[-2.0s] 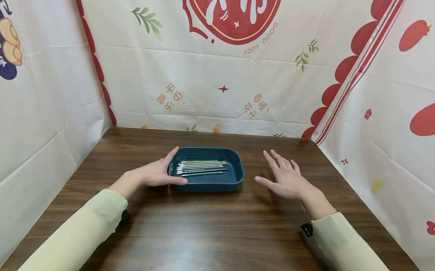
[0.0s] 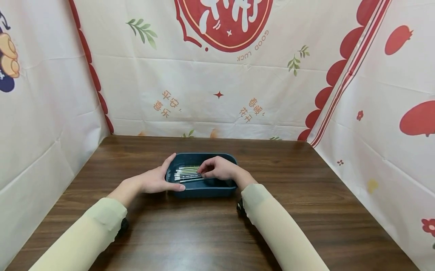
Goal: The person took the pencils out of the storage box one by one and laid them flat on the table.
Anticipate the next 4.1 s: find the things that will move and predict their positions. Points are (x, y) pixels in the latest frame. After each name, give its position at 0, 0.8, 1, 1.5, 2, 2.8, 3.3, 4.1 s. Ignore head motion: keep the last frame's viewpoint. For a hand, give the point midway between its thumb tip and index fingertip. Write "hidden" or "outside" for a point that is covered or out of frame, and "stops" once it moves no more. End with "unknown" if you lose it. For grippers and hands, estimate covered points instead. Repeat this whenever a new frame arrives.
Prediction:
green pencil: (200, 179) (201, 181) (201, 181) (203, 178) (204, 177) (202, 173) (208, 165) (238, 157)
right hand: (207, 174) (209, 180) (209, 180) (210, 178) (209, 176) (207, 172) (208, 167) (238, 157)

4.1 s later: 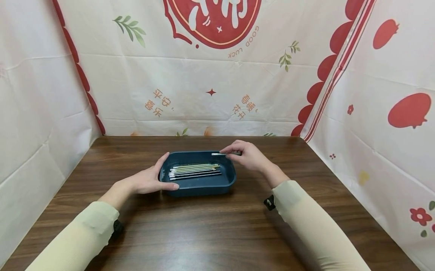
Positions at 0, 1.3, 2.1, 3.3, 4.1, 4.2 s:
green pencil: (232, 154) (252, 151) stops
right hand: (231, 154) (255, 151) (254, 153) (251, 149) (251, 142) (249, 142)

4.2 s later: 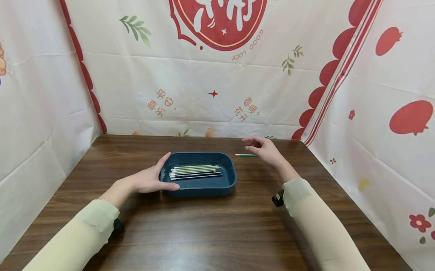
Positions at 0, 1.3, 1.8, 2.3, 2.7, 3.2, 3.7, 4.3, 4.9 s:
dark blue pencil: (198, 176) (198, 176) (198, 176) (195, 179) (195, 180) (195, 179) (194, 176) (194, 168) (214, 161)
right hand: (251, 144) (205, 163) (205, 173) (205, 177) (205, 179) (204, 178) (201, 176) (201, 168) (222, 162)

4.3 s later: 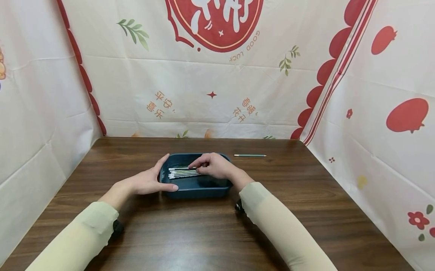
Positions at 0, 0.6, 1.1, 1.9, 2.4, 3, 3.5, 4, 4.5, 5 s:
dark blue pencil: (192, 168) (212, 161) (241, 154) (256, 159) stops
right hand: (200, 169) (220, 162) (248, 155) (262, 160) (261, 160) (260, 158) (260, 158) (260, 157) (259, 152) (241, 151)

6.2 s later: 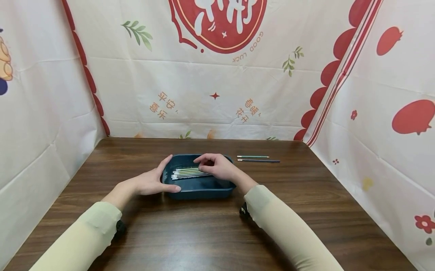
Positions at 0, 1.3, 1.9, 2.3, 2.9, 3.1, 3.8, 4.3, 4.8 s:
black patterned pencil: (196, 177) (196, 177) (196, 180) (196, 181) (196, 178) (196, 177) (199, 166) (226, 161) (249, 160)
right hand: (204, 165) (204, 178) (203, 182) (204, 181) (201, 179) (201, 177) (206, 166) (232, 162) (254, 160)

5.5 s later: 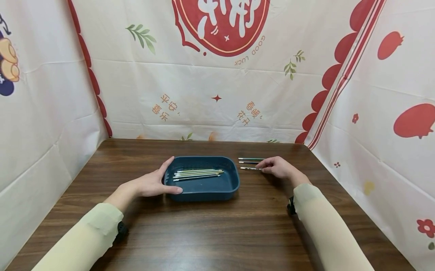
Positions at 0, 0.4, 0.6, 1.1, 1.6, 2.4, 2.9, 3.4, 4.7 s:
right hand: (266, 169) (266, 169) (265, 168) (265, 166) (265, 166) (266, 163) (253, 160) (234, 157) (202, 167)

